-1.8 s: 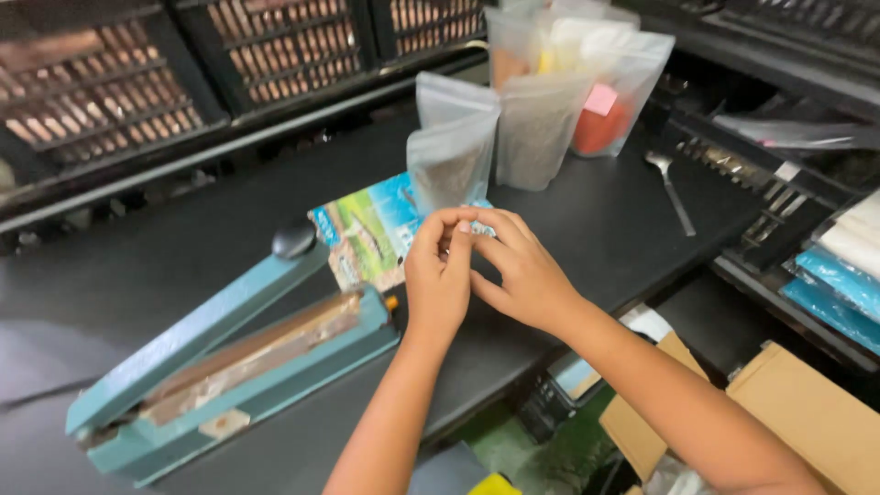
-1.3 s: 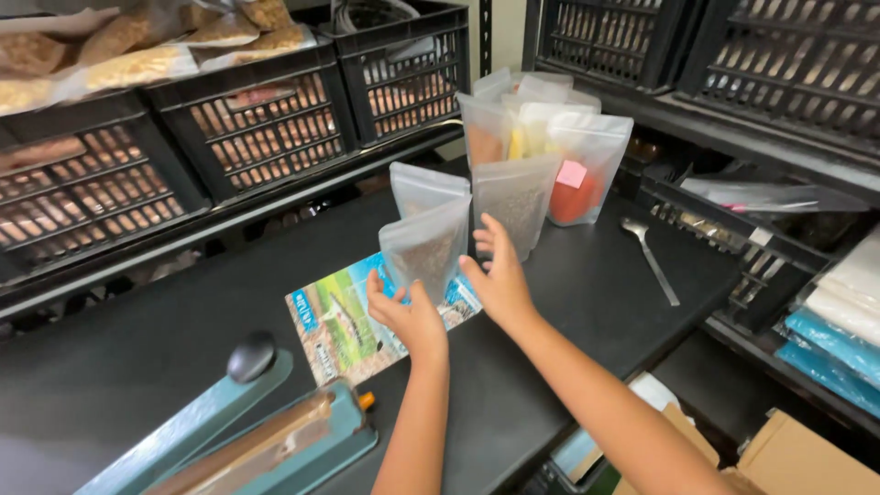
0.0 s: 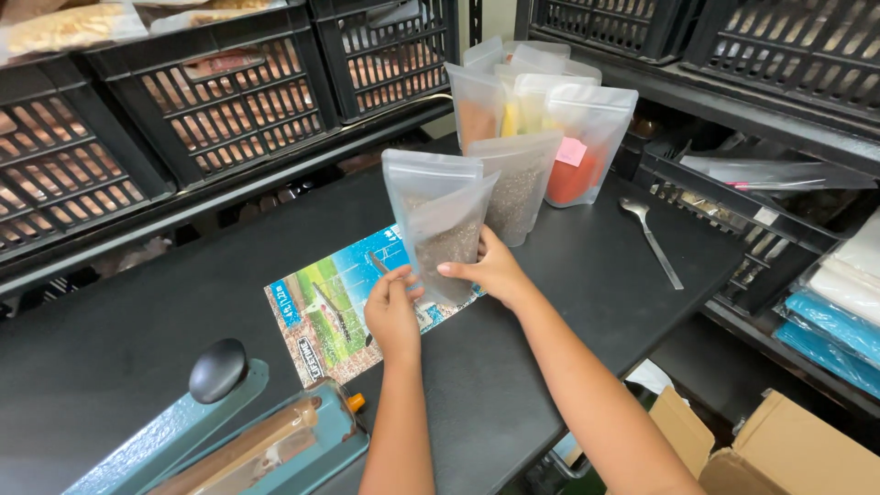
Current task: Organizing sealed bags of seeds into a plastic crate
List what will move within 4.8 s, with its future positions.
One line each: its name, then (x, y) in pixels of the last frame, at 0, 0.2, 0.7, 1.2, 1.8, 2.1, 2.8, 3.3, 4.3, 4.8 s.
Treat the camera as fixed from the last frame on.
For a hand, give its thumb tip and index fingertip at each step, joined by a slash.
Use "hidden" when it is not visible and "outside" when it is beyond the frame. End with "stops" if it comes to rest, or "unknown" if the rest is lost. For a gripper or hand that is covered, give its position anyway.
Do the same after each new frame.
clear pouch of seeds: (451, 242) (459, 264) (460, 249) (445, 248) (462, 268) (461, 270) (465, 279) (465, 475) outside outside
clear pouch of seeds: (426, 193) (417, 232) (401, 248) (390, 243) (400, 242) (415, 216) (424, 224) (381, 488) hidden hidden
clear pouch of seeds: (516, 186) (516, 186) (516, 186) (516, 186) (516, 186) (510, 173) (548, 191) (512, 276) outside outside
left hand: (399, 284)/(409, 267) (396, 282)/(372, 265) (426, 261)/(413, 263) (454, 274)/(416, 262) (456, 285)/(418, 259) (475, 314)/(399, 233) (498, 318)/(423, 255) outside/(442, 422) outside outside
right hand: (437, 270)/(461, 224) (453, 294)/(455, 241) (458, 280)/(459, 239) (459, 257)/(454, 236) (518, 233)/(547, 191) (499, 230)/(550, 186) (501, 253)/(548, 232) (510, 366)/(520, 321) outside outside

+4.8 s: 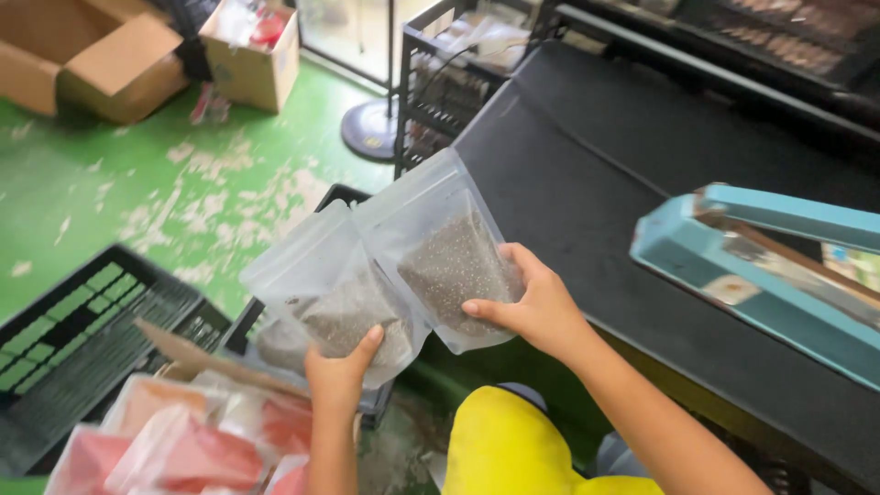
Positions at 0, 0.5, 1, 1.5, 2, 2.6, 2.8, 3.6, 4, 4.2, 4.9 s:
clear pouch of seeds: (346, 302) (279, 320) (270, 332) (265, 316) (271, 300) (344, 253) (337, 251) (331, 257) (323, 242) stops
clear pouch of seeds: (289, 313) (238, 315) (230, 329) (237, 320) (244, 310) (279, 331) (279, 332) (279, 330) (284, 324) (307, 297) (295, 277)
clear pouch of seeds: (443, 252) (349, 272) (340, 299) (319, 292) (307, 283) (307, 283) (307, 283) (307, 283) (307, 283) hidden hidden
left hand: (377, 330)/(347, 318) (311, 332)/(293, 346) (276, 361)/(284, 355) (296, 347)/(294, 355) (295, 328)/(305, 359) (308, 341)/(304, 359) (307, 343)/(303, 361) (305, 341)/(303, 360) (315, 345)/(312, 356) (302, 311)/(308, 339) (298, 348)/(297, 345)
right hand: (465, 306)/(485, 264) (364, 302)/(382, 265) (327, 281)/(324, 286) (316, 327)/(307, 295) (301, 328)/(310, 321) (381, 268)/(363, 247) (344, 272)/(329, 259) (300, 302)/(307, 265) (314, 338)/(316, 341) (334, 323)/(332, 323) (289, 272)/(288, 276)

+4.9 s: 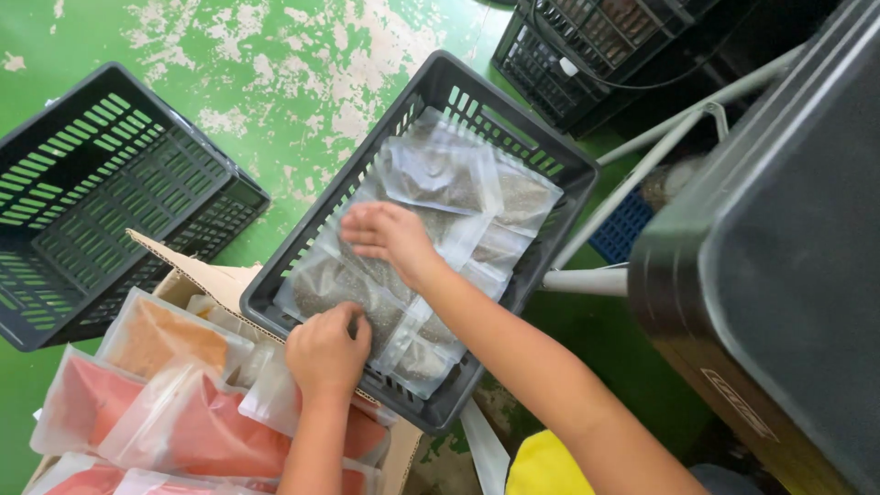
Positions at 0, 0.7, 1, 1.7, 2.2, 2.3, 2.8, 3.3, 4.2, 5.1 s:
clear pouch of seeds: (440, 175) (440, 175) (440, 175) (440, 175) (440, 175) (408, 215) (425, 214) stops
left hand: (355, 316)/(355, 315) (360, 319)/(359, 317) (361, 320)/(359, 318) (365, 322)/(362, 319) (365, 323)/(363, 321) (366, 323)/(362, 323) (368, 326)/(364, 324) (367, 325)/(363, 324) (370, 328)/(364, 329) (372, 321)/(367, 320)
right hand: (357, 212)/(353, 210) (416, 193)/(429, 149) (396, 155)/(432, 125) (416, 191)/(435, 144) (410, 193)/(431, 152) (403, 191)/(422, 147) (402, 223)/(415, 166) (379, 217)/(397, 153) (370, 249)/(386, 183) (407, 271)/(420, 204)

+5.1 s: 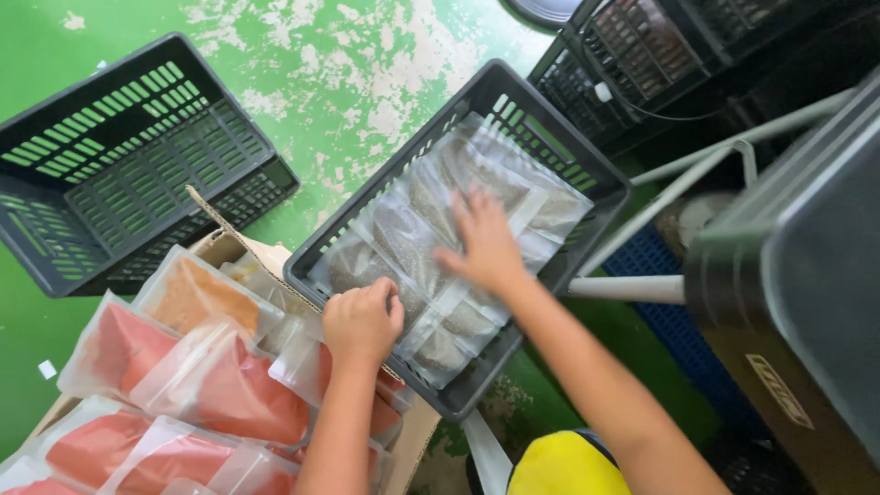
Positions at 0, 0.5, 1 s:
left hand: (391, 301)/(387, 299) (393, 298)/(392, 288) (690, 484)/(712, 469)
right hand: (431, 256)/(451, 195) (563, 390)/(575, 339) outside

